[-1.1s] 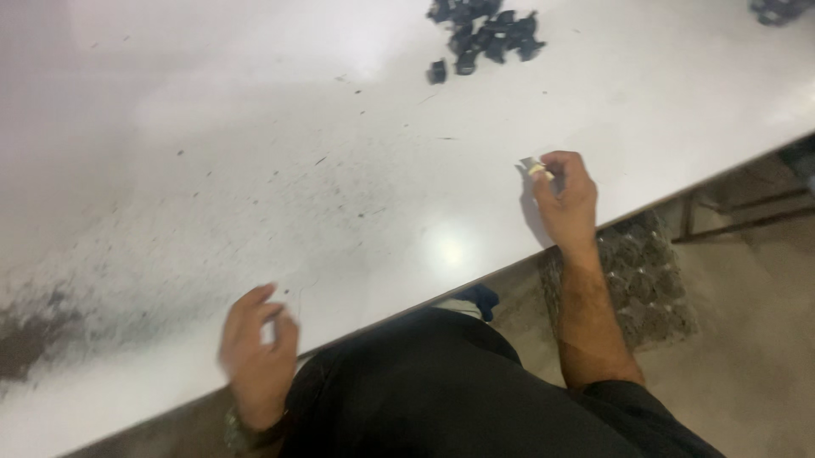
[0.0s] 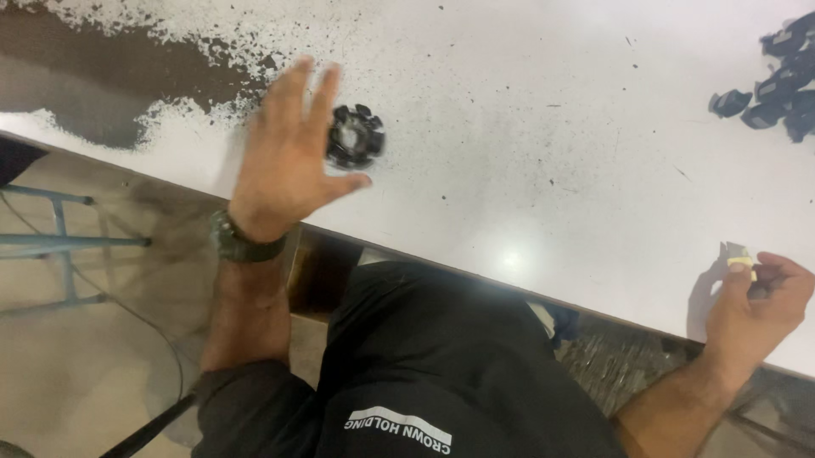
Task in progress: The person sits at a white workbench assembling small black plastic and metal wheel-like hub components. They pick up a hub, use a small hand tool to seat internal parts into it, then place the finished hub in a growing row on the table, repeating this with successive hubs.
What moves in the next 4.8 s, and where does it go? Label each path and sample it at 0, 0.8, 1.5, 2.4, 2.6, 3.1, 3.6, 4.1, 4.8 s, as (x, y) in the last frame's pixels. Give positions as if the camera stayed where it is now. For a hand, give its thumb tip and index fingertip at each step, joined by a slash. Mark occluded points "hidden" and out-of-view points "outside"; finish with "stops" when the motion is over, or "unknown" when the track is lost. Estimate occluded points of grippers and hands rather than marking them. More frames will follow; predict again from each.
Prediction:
black plastic and metal hub: (353, 136) (524, 246) (514, 257) (518, 256) (518, 258) (517, 257) (515, 259) (516, 259) (517, 267)
small blade tool with cream handle: (739, 261) (699, 269) (541, 279) (541, 279) (542, 283) (542, 280) (551, 274) (554, 270) (548, 277)
left hand: (359, 181)/(322, 68) (521, 282)/(552, 260) (516, 263)/(515, 249) (516, 260)/(515, 251) (515, 259)/(514, 250) (515, 255)/(515, 246) (516, 254)/(517, 232) (518, 245)/(522, 237) (510, 252)/(515, 242)
right hand: (741, 273)/(760, 263) (701, 274)/(720, 272) (531, 276)/(549, 271) (531, 274)/(545, 268) (532, 276)/(546, 271) (534, 273)/(545, 269) (543, 268)/(557, 261) (543, 265)/(557, 259) (539, 269)/(551, 266)

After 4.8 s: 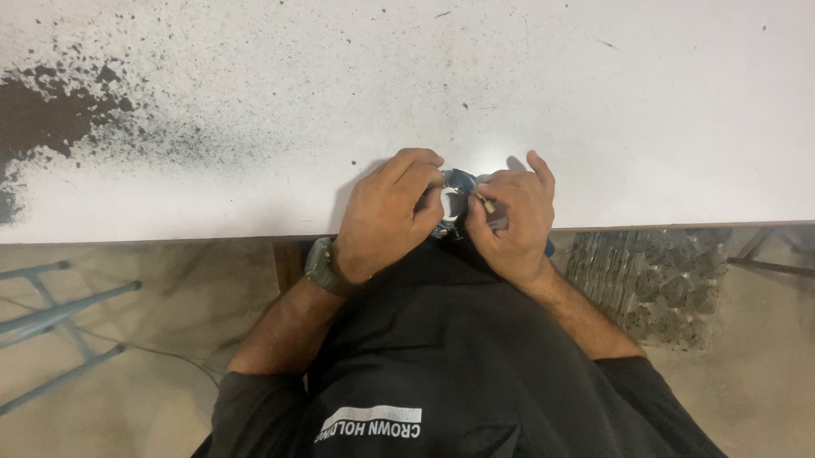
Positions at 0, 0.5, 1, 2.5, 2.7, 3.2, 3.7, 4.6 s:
small blade tool with cream handle: (485, 202) (479, 204) (477, 206) (478, 214) (481, 205) (481, 190) (487, 186) (458, 196)
left hand: (434, 190)/(435, 179) (439, 165)/(434, 160) (434, 206)/(437, 195) (430, 201)/(431, 182) (432, 204)/(433, 188) (433, 202)/(431, 193) (438, 204)/(431, 192) (430, 198)/(430, 182)
right hand: (475, 196)/(483, 190) (468, 198)/(475, 191) (467, 199)/(475, 193) (469, 209)/(477, 206) (473, 205)/(481, 198) (474, 189)/(477, 178) (485, 188)/(494, 178) (455, 197)/(456, 191)

